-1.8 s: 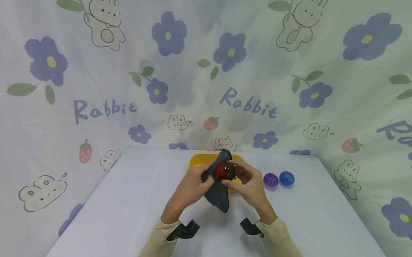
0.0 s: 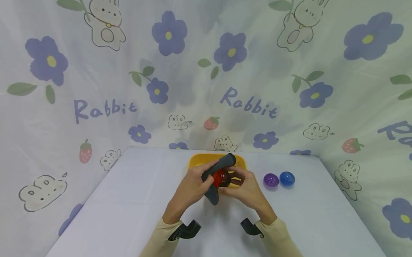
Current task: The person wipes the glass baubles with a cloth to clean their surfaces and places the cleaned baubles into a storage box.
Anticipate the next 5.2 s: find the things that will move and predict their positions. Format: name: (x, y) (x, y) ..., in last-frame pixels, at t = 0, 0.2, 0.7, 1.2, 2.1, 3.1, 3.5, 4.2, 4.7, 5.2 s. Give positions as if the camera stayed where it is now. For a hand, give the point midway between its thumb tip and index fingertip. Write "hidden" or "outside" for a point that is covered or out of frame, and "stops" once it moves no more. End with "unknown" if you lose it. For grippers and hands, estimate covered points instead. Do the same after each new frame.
dark gray cloth: (211, 176) (212, 179) (217, 183) (217, 183) (213, 176) (218, 183) (217, 181) (214, 177) (217, 183) (218, 183)
red glass bauble: (221, 178) (222, 177) (228, 170) (231, 169) (224, 177) (231, 169) (231, 171) (224, 177) (225, 176) (230, 169)
right hand: (214, 179) (216, 178) (222, 172) (226, 170) (216, 179) (225, 169) (224, 170) (217, 178) (219, 176) (223, 170)

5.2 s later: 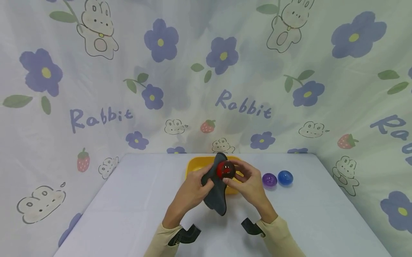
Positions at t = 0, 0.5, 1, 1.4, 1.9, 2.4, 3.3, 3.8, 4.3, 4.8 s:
red glass bauble: (226, 171) (229, 170) (225, 176) (221, 180) (221, 179) (225, 173) (228, 171) (225, 174) (220, 181) (221, 177)
right hand: (220, 171) (222, 170) (217, 177) (213, 182) (214, 180) (218, 174) (221, 171) (219, 175) (213, 182) (215, 179)

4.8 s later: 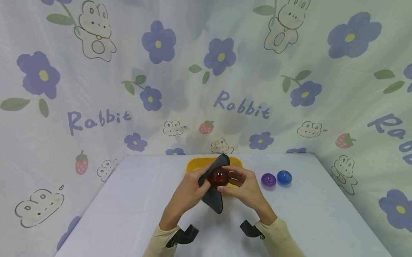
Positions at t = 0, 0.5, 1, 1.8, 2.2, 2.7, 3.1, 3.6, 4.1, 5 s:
red glass bauble: (220, 178) (225, 171) (227, 171) (220, 180) (220, 179) (224, 172) (227, 171) (225, 175) (220, 181) (223, 175)
right hand: (213, 180) (219, 173) (222, 171) (213, 181) (214, 180) (218, 174) (221, 172) (218, 174) (211, 182) (216, 176)

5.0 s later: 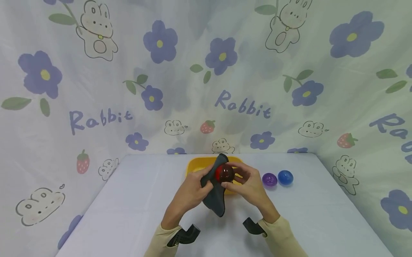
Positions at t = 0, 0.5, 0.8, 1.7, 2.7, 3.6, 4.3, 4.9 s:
dark gray cloth: (213, 186) (214, 184) (214, 183) (213, 180) (215, 189) (218, 175) (210, 187) (212, 189)
red glass bauble: (225, 174) (228, 172) (227, 173) (222, 181) (227, 171) (223, 181) (220, 184) (224, 178)
right hand: (218, 175) (221, 173) (220, 174) (215, 181) (222, 170) (215, 181) (212, 184) (218, 179)

